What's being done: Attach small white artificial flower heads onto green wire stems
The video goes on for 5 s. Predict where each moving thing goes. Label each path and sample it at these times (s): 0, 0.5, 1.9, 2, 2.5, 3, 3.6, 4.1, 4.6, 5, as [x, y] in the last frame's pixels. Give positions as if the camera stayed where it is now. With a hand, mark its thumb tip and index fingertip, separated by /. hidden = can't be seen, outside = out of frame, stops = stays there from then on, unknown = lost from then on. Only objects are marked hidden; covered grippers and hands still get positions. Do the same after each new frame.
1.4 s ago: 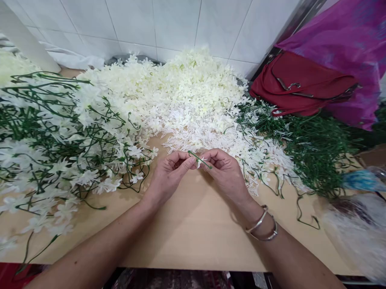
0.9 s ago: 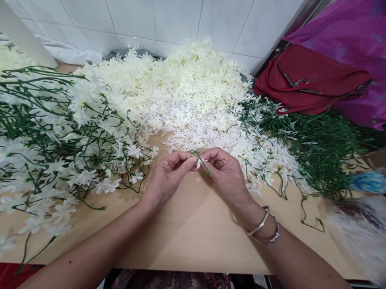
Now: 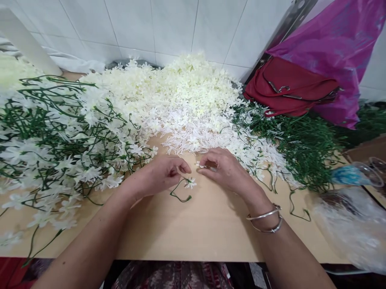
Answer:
small white flower head: hidden [184, 152] [194, 156] [196, 155] [194, 149] [197, 151] [195, 151] [196, 154] [193, 152] [193, 152]
left hand: [179, 176]/[187, 175] [187, 151]/[186, 148] [192, 159]/[196, 156] [193, 159]/[197, 156] [191, 156]/[191, 150] [191, 158]/[193, 155] [196, 156]/[192, 152] [195, 156]/[193, 154] [197, 153]/[192, 154] [195, 151]/[190, 155]
right hand: [199, 168]/[202, 169] [196, 161]/[201, 161] [196, 158]/[199, 161] [197, 158]/[200, 161] [195, 155]/[197, 159] [197, 155]/[199, 158] [197, 154]/[201, 158] [196, 158]/[199, 161] [198, 153]/[196, 157] [198, 155]/[199, 159]

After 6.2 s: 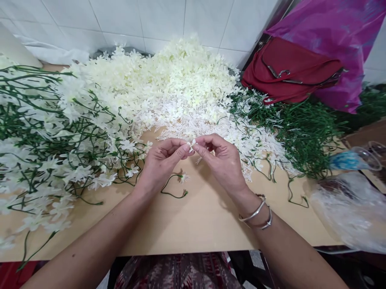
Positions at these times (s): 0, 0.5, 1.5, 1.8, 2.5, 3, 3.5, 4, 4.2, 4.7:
green wire stem: [171, 186] [172, 184] [174, 179] [178, 178] [175, 176] [171, 173] [168, 171] hidden hidden hidden
small white flower head: [192, 144] [204, 142] [186, 170] [185, 173] [181, 172] [176, 175] [175, 167] hidden hidden hidden
heap of white plastic stamens and petals: [201, 125] [201, 125] [201, 125] [201, 125] [201, 125] [201, 125] [201, 125] [201, 125] [201, 125] [205, 136]
left hand: [194, 146]/[190, 148] [192, 185]/[189, 183] [173, 176]/[175, 182] [176, 177]/[178, 182] [176, 176]/[178, 181] [173, 175]/[174, 183] [170, 174]/[172, 179] [81, 140]/[23, 88] [150, 173]/[150, 147] [198, 181]/[195, 148]
right hand: [196, 146]/[196, 145] [203, 138]/[208, 140] [183, 170]/[185, 170] [182, 172]/[184, 173] [178, 172]/[182, 172] [173, 174]/[178, 174] [188, 160]/[187, 155] [200, 146]/[199, 147] [224, 140]/[225, 142] [247, 191]/[271, 166]

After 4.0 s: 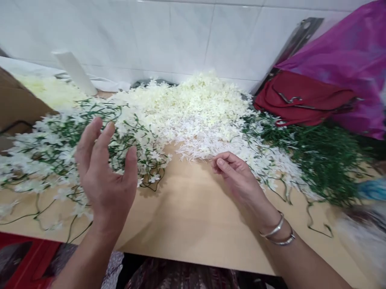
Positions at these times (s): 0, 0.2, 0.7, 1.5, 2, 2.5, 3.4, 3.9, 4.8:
heap of white plastic stamens and petals: [217, 146] [217, 146] [219, 152] [203, 138] [201, 142] [198, 136] [201, 139] [197, 138] [201, 137]
left hand: [132, 150]/[114, 118] [173, 180]/[180, 158] [210, 193]/[209, 162] [205, 164]/[199, 138] [225, 206]/[233, 194] [198, 155]/[196, 148] [206, 160]/[206, 152] [220, 174]/[219, 169] [204, 157]/[207, 157]
right hand: [215, 160]/[214, 162] [236, 157]/[237, 159] [261, 211]/[285, 187] [199, 160]/[202, 143] [243, 137]/[242, 130] [216, 148]/[214, 134] [258, 134]/[251, 128] [226, 144]/[217, 131] [213, 148]/[206, 137]

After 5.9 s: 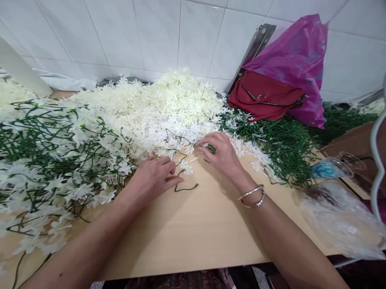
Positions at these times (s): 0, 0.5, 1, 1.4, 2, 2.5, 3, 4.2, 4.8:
small white flower head: hidden hidden hidden hidden [191, 158] [193, 163] [194, 161] [198, 161] [192, 165]
left hand: [182, 176]/[171, 175] [177, 170]/[176, 171] [173, 164]/[174, 169] [183, 165]/[189, 163] [187, 159]/[189, 155] [189, 165]/[194, 161] [182, 159]/[182, 146] [188, 164]/[187, 166] [190, 167]/[188, 170]
right hand: [201, 147]/[199, 146] [204, 159]/[204, 165] [201, 156]/[201, 160] [201, 156]/[200, 160] [197, 161]/[196, 165] [194, 165]/[195, 169] [196, 162]/[199, 162] [198, 159]/[198, 161] [192, 164]/[193, 165]

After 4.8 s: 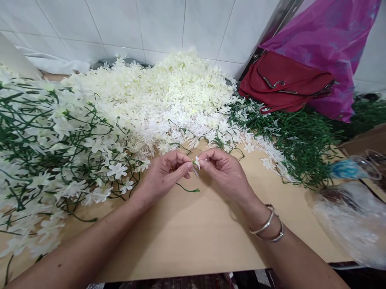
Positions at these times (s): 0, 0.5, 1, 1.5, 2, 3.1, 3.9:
green wire stem: [186, 186] [184, 185] [187, 184] [187, 183] [187, 183] [180, 173] [188, 197]
small white flower head: [197, 162] [193, 164] [196, 161] [193, 162] [194, 159] [188, 150] [203, 182]
left hand: [195, 164]/[193, 167] [193, 165]/[190, 169] [196, 164]/[193, 162] [191, 162]/[190, 165] [192, 162]/[192, 163] [184, 153]/[184, 160] [194, 178]/[197, 181]

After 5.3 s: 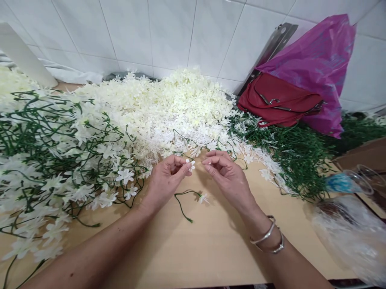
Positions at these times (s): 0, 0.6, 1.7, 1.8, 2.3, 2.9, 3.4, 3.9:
small white flower head: [191, 165] [197, 166] stops
left hand: [192, 163]/[188, 166] [198, 169]/[196, 167] [197, 169]/[195, 165] [197, 169]/[196, 166] [197, 170]/[198, 168] [195, 164]/[193, 164] [200, 168]/[198, 167] [196, 170]/[198, 162]

